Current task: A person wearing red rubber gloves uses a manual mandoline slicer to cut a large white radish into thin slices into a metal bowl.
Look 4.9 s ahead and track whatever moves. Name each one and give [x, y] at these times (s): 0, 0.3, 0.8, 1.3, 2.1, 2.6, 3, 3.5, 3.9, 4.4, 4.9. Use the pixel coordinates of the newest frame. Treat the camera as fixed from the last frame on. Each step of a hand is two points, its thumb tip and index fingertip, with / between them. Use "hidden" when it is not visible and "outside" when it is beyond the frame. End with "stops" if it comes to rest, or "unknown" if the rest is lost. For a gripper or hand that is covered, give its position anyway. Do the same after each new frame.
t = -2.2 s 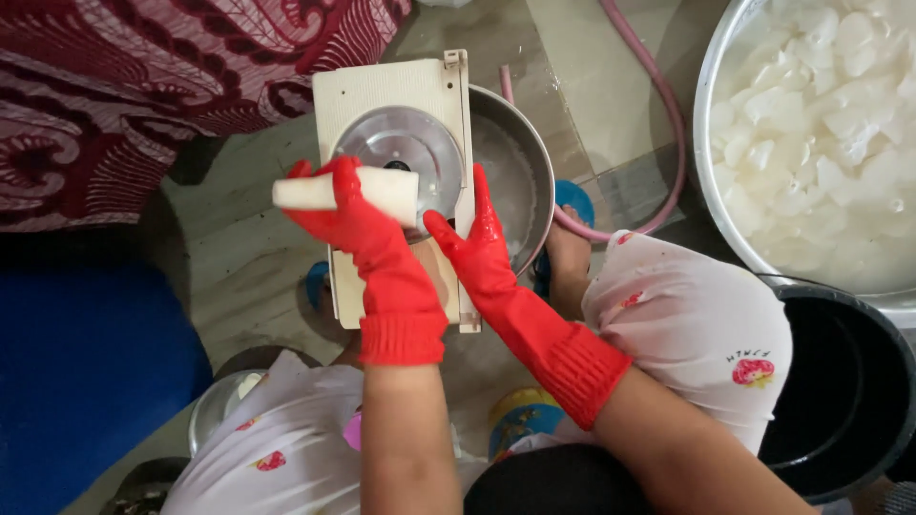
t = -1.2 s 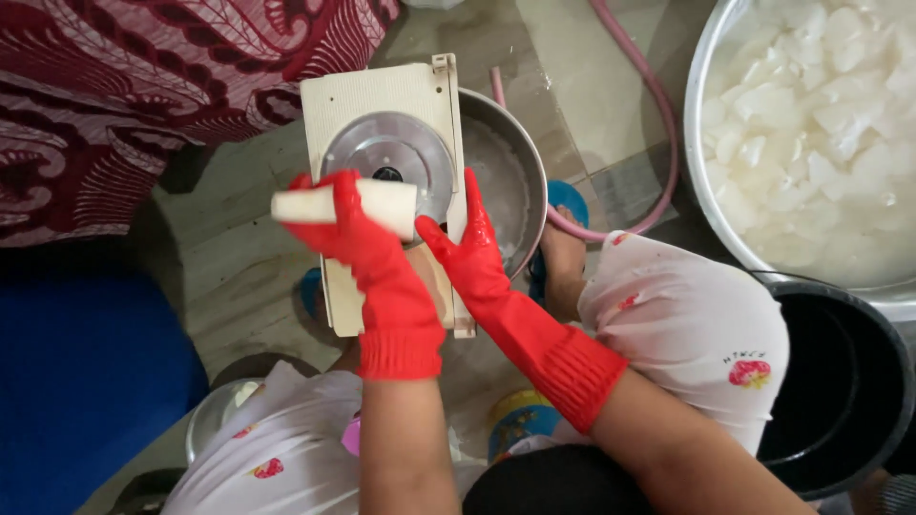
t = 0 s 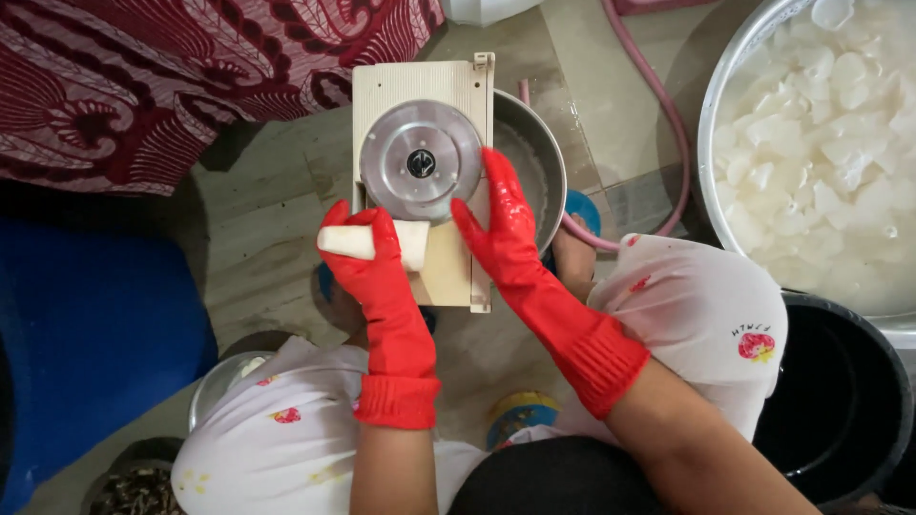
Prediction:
large peeled white radish: [374, 243] [379, 245] [372, 245] [373, 251] [386, 183] [396, 165] [385, 187] [385, 195] [383, 196] [331, 252] [345, 217]
cream mandoline slicer with metal disc: [422, 185] [425, 173] [424, 171] [423, 175] [424, 174] [426, 175] [414, 183] [409, 185] [405, 191] [348, 262] [362, 239]
left hand: [384, 215]/[341, 208] [386, 215]/[356, 217] [376, 214]/[350, 219] [381, 224]/[353, 227] [385, 150]/[363, 151] [402, 132]/[370, 125] [424, 176]/[365, 159] [426, 189]/[361, 167] [425, 192]/[365, 175] [368, 244]/[305, 239] [386, 213]/[322, 197]
right hand: [453, 203]/[482, 151] [447, 186]/[498, 149] [447, 188]/[495, 152] [447, 190]/[497, 153] [448, 193]/[499, 155] [451, 193]/[503, 157] [538, 193]/[535, 179] [486, 227]/[491, 204] [480, 215]/[490, 202] [467, 231]/[467, 211] [523, 195]/[528, 171]

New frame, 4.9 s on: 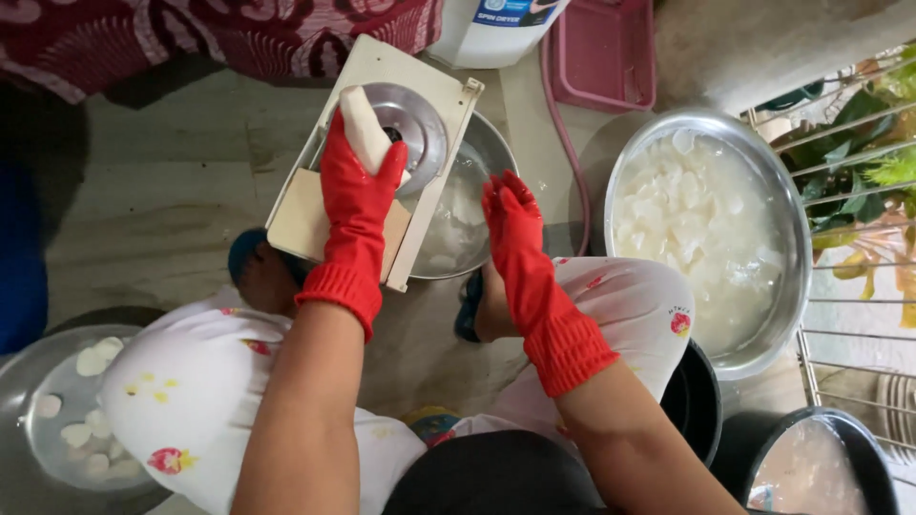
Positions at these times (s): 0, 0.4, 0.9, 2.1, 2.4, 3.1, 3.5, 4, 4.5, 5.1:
large peeled white radish: [368, 133] [390, 97] [400, 98] [401, 96] [400, 93] [399, 95] [398, 93] [394, 94] [401, 117] [373, 154]
cream mandoline slicer with metal disc: [378, 160] [395, 119] [406, 112] [405, 128] [403, 126] [400, 129] [399, 129] [397, 129] [420, 137] [439, 142]
thin white radish slices: hidden hidden [485, 179] [519, 167] [506, 176] [507, 169] [504, 175] hidden hidden hidden
left hand: [412, 146]/[352, 105] [425, 120]/[389, 80] [437, 112]/[397, 73] [442, 112]/[387, 65] [434, 115]/[383, 63] [430, 118]/[382, 66] [430, 119]/[384, 63] [429, 118]/[383, 63] [424, 101]/[375, 79] [338, 113]/[364, 113]
right hand: [504, 190]/[510, 174] [486, 194]/[499, 172] [466, 187]/[479, 183] [510, 159]/[511, 155] [526, 155]/[493, 156] [486, 185]/[483, 167] [499, 204]/[502, 179] [489, 183]/[490, 167] [430, 192]/[464, 177] [484, 177]/[502, 150]

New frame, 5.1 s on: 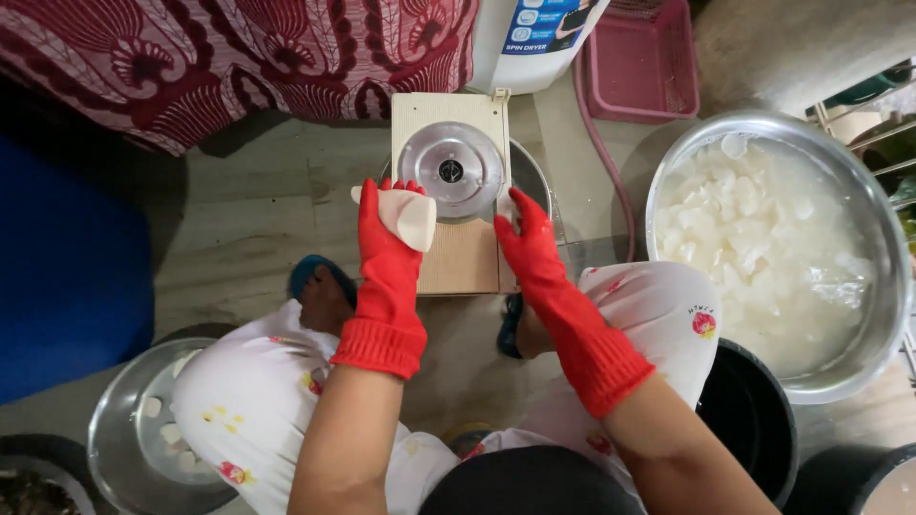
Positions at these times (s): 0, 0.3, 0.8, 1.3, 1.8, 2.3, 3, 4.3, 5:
large peeled white radish: [398, 213] [414, 199] [419, 196] [388, 226] [394, 238] [391, 183] [391, 234] [398, 223] [404, 190]
cream mandoline slicer with metal disc: [451, 193] [449, 191] [449, 191] [445, 195] [442, 201] [443, 198] [442, 195] [439, 195] [434, 201]
left hand: [365, 185]/[386, 181] [394, 160]/[382, 144] [377, 161]/[386, 150] [397, 200]/[348, 190] [389, 208]/[371, 211] [381, 152]/[367, 158] [385, 199]/[366, 205] [395, 190]/[376, 195] [398, 159]/[379, 166]
right hand: [497, 216]/[510, 190] [494, 183]/[451, 227] [439, 240]/[463, 170] [482, 222]/[497, 171] [462, 205]/[495, 191] [469, 204]/[503, 193] [457, 210]/[501, 193] stops

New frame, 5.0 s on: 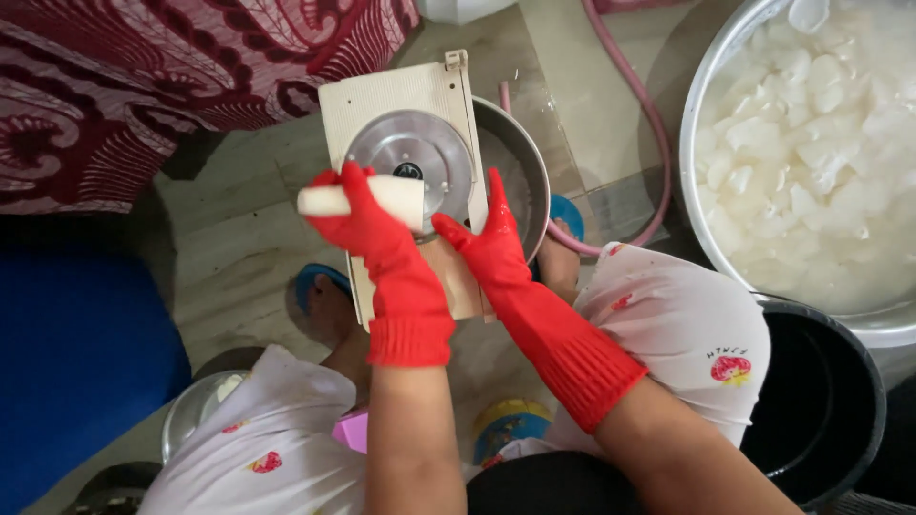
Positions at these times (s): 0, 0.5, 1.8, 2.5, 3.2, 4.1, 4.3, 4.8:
large peeled white radish: [364, 200] [365, 217] [364, 235] [357, 252] [390, 205] [379, 273] [383, 202] [383, 208]
left hand: [344, 166]/[327, 179] [348, 179]/[331, 188] [333, 195]/[320, 180] [355, 220]/[333, 220] [391, 171]/[374, 178] [384, 237]/[365, 245] [383, 168]/[365, 176] [383, 176]/[371, 181]
right hand: [433, 211]/[494, 164] [430, 211]/[494, 164] [406, 219]/[403, 227] [423, 273]/[399, 200] [442, 204]/[489, 155] stops

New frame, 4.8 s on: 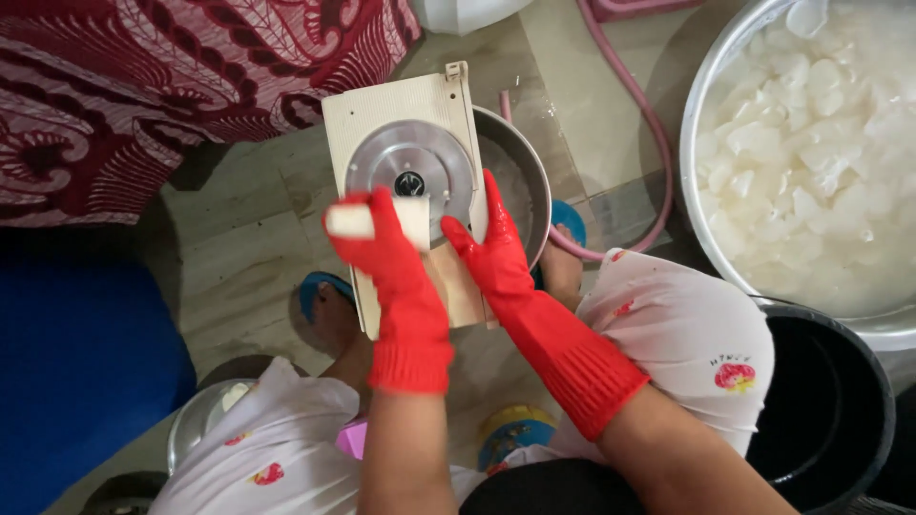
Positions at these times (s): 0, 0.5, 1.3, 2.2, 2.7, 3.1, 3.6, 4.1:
large peeled white radish: [379, 222] [378, 231] [383, 252] [382, 205] [381, 206] [383, 254] [381, 262] [372, 232]
left hand: [380, 190]/[368, 195] [379, 198]/[370, 205] [385, 223]/[375, 228] [380, 170]/[368, 174] [380, 172]/[372, 180] [387, 220]/[372, 228] [385, 229]/[371, 236] [354, 198]/[351, 212]
right hand: [439, 216]/[485, 168] [440, 212]/[486, 164] [440, 214]/[485, 167] [437, 217]/[482, 167] [439, 213]/[485, 165] [438, 209]/[485, 162] [434, 209]/[482, 160] [465, 212]/[488, 170]

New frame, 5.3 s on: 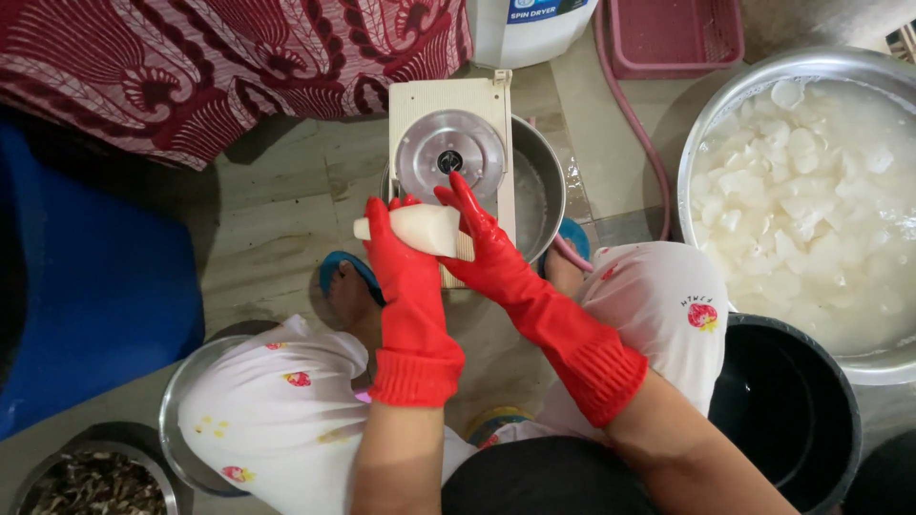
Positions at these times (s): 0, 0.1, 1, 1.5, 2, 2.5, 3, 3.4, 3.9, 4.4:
large peeled white radish: [411, 229] [407, 228] [411, 217] [413, 226] [418, 198] [423, 186] [422, 175] [421, 186] [422, 202] [419, 216]
left hand: [377, 204]/[379, 202] [370, 204]/[372, 202] [400, 184]/[374, 176] [404, 192]/[388, 197] [402, 167]/[381, 177] [404, 154]/[390, 162] [402, 143]/[389, 151] [403, 155]/[389, 163] [404, 173]/[393, 182] [401, 188]/[389, 195]
right hand: [433, 257]/[450, 173] [432, 261]/[448, 180] [443, 260]/[445, 201] [479, 186]/[522, 162] [477, 188]/[512, 170] [479, 187]/[514, 168] [477, 188]/[512, 167] [478, 185]/[515, 162] stops

